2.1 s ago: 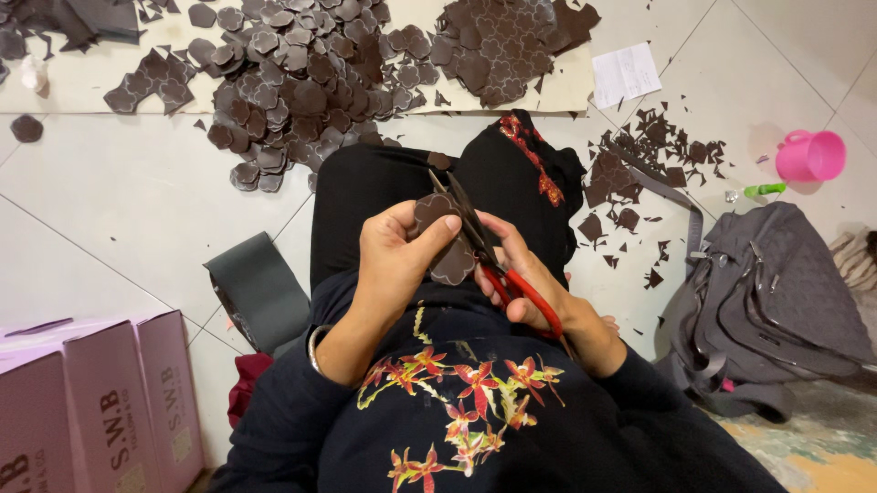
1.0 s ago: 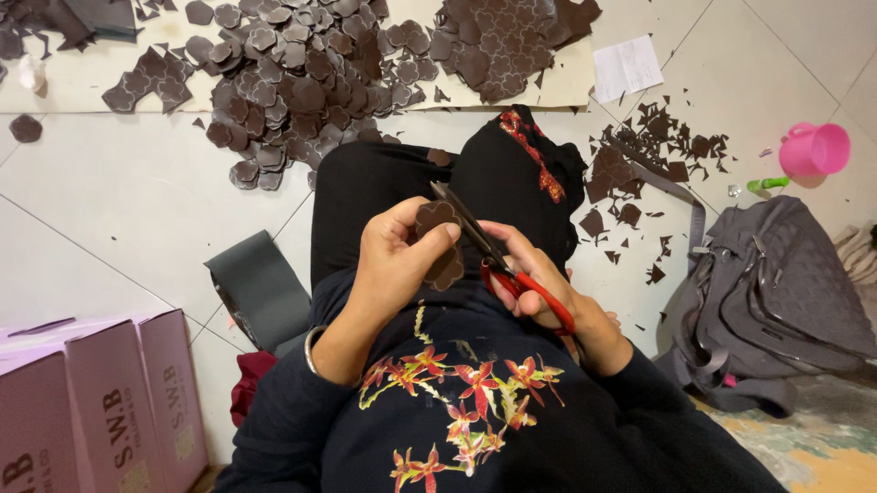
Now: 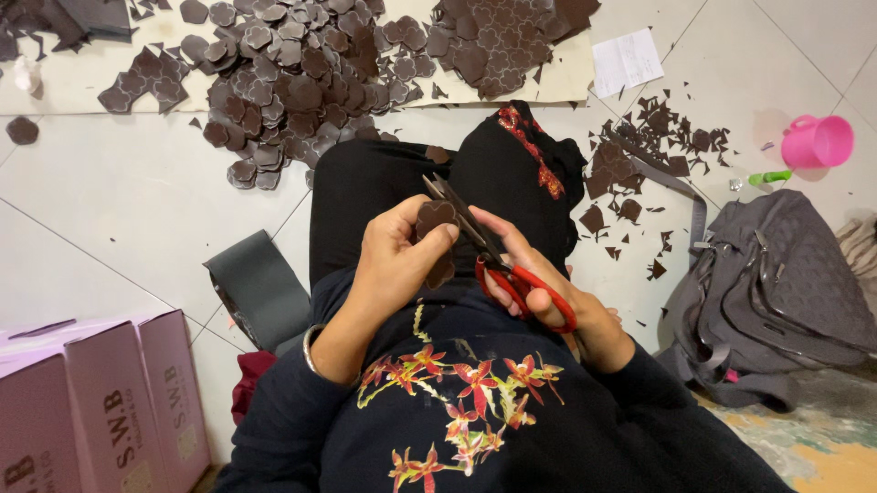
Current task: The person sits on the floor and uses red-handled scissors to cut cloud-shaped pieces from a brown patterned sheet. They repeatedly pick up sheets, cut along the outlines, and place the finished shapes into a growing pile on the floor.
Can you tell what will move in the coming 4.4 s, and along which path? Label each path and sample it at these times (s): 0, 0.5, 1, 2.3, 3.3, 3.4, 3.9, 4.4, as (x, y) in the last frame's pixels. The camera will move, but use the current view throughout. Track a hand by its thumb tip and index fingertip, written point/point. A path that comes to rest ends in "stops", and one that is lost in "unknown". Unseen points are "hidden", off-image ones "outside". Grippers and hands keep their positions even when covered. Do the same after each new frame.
red-handled scissors: (493, 257) (496, 257) (501, 257) (520, 207) (511, 209) (513, 213) (515, 213) (498, 217)
brown patterned cloud-outline piece: (437, 238) (437, 239) (437, 239) (439, 213) (412, 183) stops
left hand: (452, 228)/(451, 231) (451, 230)/(452, 230) (450, 231)/(451, 233) (429, 209)/(429, 186) (403, 198)/(407, 179) (400, 196)/(408, 178) (401, 196)/(402, 174) (398, 202)/(398, 179)
right hand: (545, 297)/(472, 210) (549, 295)/(474, 209) (523, 280)/(477, 209) (485, 226)/(496, 172) (501, 227)/(530, 186) (502, 234)/(534, 197) (514, 237)/(539, 226) (491, 238)/(507, 217)

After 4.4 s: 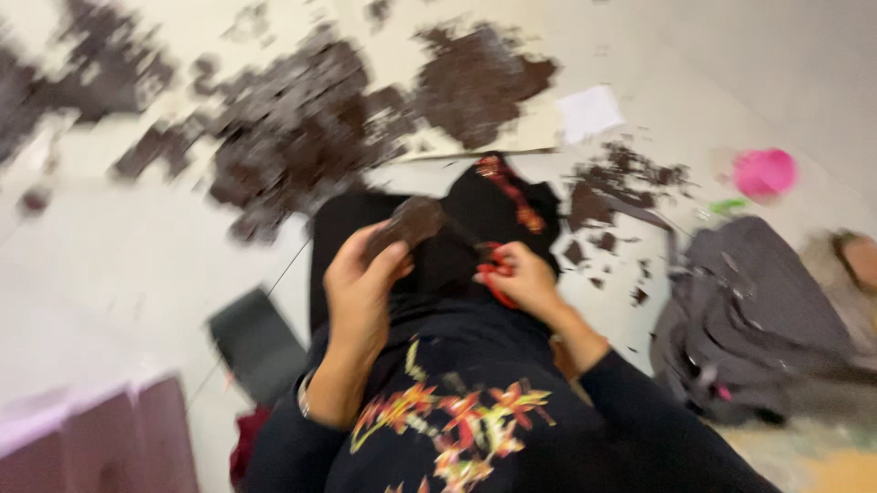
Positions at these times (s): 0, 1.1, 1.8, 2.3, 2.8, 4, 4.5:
red-handled scissors: (486, 256) (469, 243) (470, 284) (460, 288) (459, 288) (467, 291) (472, 290)
brown patterned cloud-outline piece: (407, 227) (380, 238) (419, 233) (427, 240) (433, 243) stops
left hand: (397, 249)/(395, 228) (383, 239)/(377, 211) (417, 249)/(406, 231) (425, 254)/(408, 232) (431, 262)/(401, 229) stops
right hand: (482, 276)/(495, 255) (465, 265)/(483, 243) (491, 329)/(445, 286) (487, 340)/(440, 289) (492, 342)/(436, 291) (504, 335)/(449, 308) (506, 332)/(456, 305)

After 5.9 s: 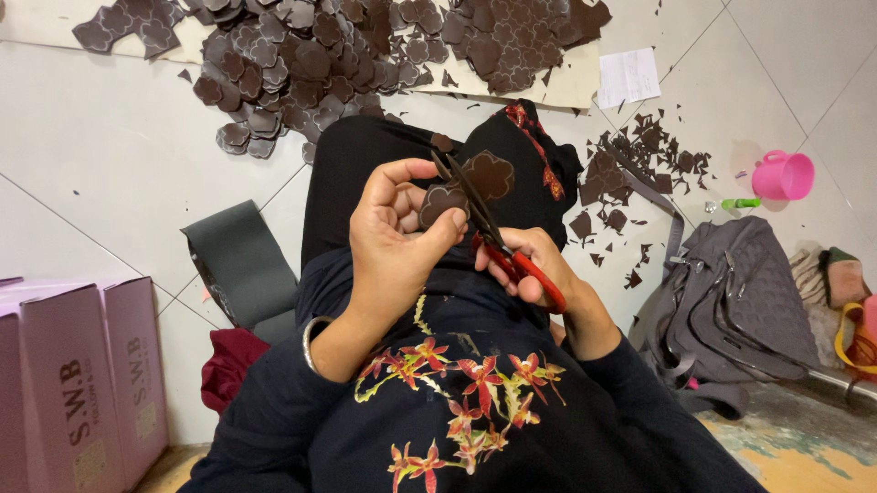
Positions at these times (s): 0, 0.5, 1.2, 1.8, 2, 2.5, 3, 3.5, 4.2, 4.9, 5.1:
red-handled scissors: (495, 240) (487, 243) (492, 238) (495, 240) (495, 241) (496, 242) (498, 243) (501, 245) (515, 221) (509, 242) (509, 244)
brown patterned cloud-outline piece: (460, 192) (461, 189) (462, 192) (462, 196) (461, 196) (460, 197) (458, 198) (453, 198) (425, 177) stops
left hand: (458, 214)/(433, 170) (458, 208)/(436, 171) (462, 206)/(440, 170) (460, 207)/(433, 160) (460, 208)/(432, 160) (461, 208)/(438, 164) (459, 209)/(439, 165) (457, 210)/(441, 169) (437, 179)/(438, 155) (447, 193)/(439, 152) (448, 194)/(440, 153)
right hand: (528, 285)/(484, 266) (527, 291)/(467, 266) (530, 285)/(484, 266) (542, 291)/(472, 264) (542, 291)/(476, 268) (543, 290)/(488, 273) (545, 287)/(497, 278) (547, 284)/(503, 280) (540, 266)/(492, 242) (522, 297)/(506, 263) (521, 299)/(504, 268)

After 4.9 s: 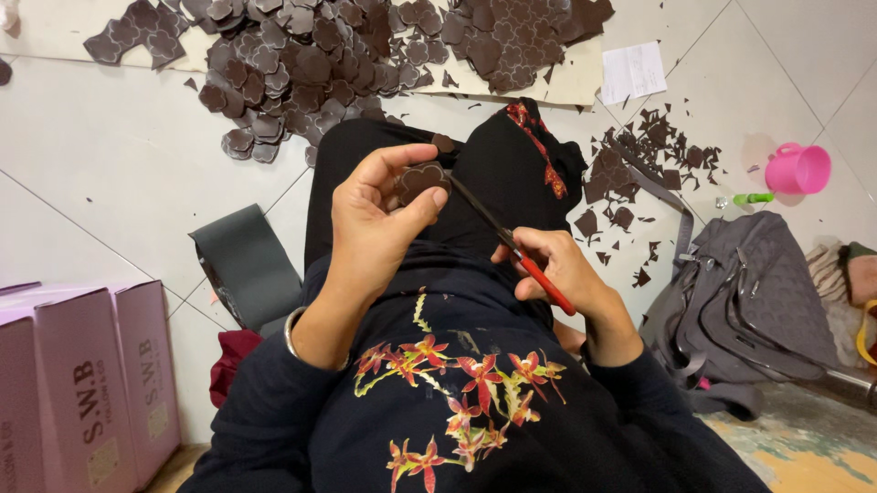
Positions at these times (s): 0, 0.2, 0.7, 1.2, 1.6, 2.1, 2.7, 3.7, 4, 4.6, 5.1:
red-handled scissors: (507, 242) (507, 244) (501, 246) (499, 246) (493, 239) (499, 242) (502, 243) (505, 210) (505, 207) (504, 206) (505, 193)
brown patterned cloud-outline piece: (422, 182) (422, 182) (422, 185) (424, 185) (427, 187) (432, 197) (431, 200) (380, 152) hidden hidden hidden
small brown cloud-outline piece: hidden hidden hidden hidden hidden hidden hidden (433, 176) (433, 176) (449, 182) (468, 189)
left hand: (442, 195)/(432, 153) (443, 196)/(433, 155) (442, 194)/(431, 157) (442, 194)/(431, 159) (440, 192)/(428, 168) (444, 207)/(439, 197) (447, 210)/(442, 200) (362, 149)/(367, 143) (332, 66)/(319, 46) (438, 164)/(438, 163) (446, 199)/(452, 182)
right hand: (519, 298)/(506, 263) (518, 299)/(504, 268) (523, 298)/(497, 274) (516, 289)/(502, 277) (523, 270)/(485, 271) (529, 277)/(492, 270) (529, 275)/(504, 275) (531, 200)/(493, 240) (535, 200)/(493, 239) (524, 197)/(490, 237) (501, 219)/(472, 223)

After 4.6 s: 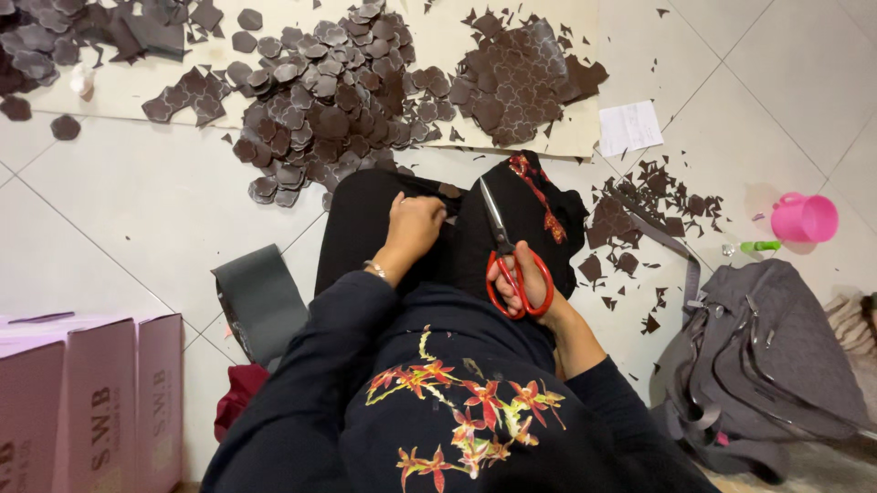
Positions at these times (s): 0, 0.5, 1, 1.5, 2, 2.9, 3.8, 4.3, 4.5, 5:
red-handled scissors: (506, 249) (503, 237) (519, 237) (487, 266) (474, 276) (484, 285) stops
small brown cloud-outline piece: (452, 225) (467, 232) (471, 259) (435, 232) (436, 238) (435, 245) (432, 242) (431, 246) stops
left hand: (444, 210)/(445, 208) (446, 241)/(452, 226) (458, 268)/(460, 240) (438, 237)/(437, 233) (441, 242)/(436, 235) (443, 250)/(439, 243) (442, 253)/(436, 239) (439, 252)/(436, 245) stops
right hand: (525, 241)/(493, 279) (499, 260)/(473, 265) (483, 271)/(479, 272) (492, 308)/(463, 272) (488, 324)/(453, 291) (511, 330)/(489, 314) (511, 335)/(474, 304) (518, 335)/(494, 315) (518, 334)/(489, 313) (518, 331)/(486, 317)

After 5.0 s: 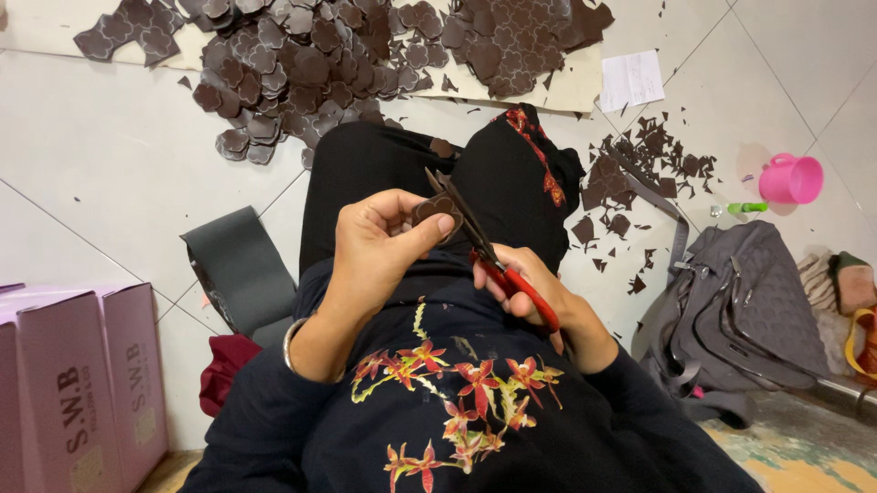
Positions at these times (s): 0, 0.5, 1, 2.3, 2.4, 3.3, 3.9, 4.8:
left hand: (445, 220)/(441, 216) (445, 225)/(441, 218) (436, 211)/(437, 213) (445, 218)/(442, 218) (445, 219)/(442, 219) (442, 222)/(442, 222) (441, 235)/(438, 235) (441, 237)/(441, 241)
right hand: (528, 304)/(486, 285) (531, 302)/(499, 288) (532, 301)/(506, 289) (527, 306)/(487, 285) (529, 306)/(493, 288) (541, 299)/(483, 271) (546, 304)/(491, 285) (545, 298)/(507, 294)

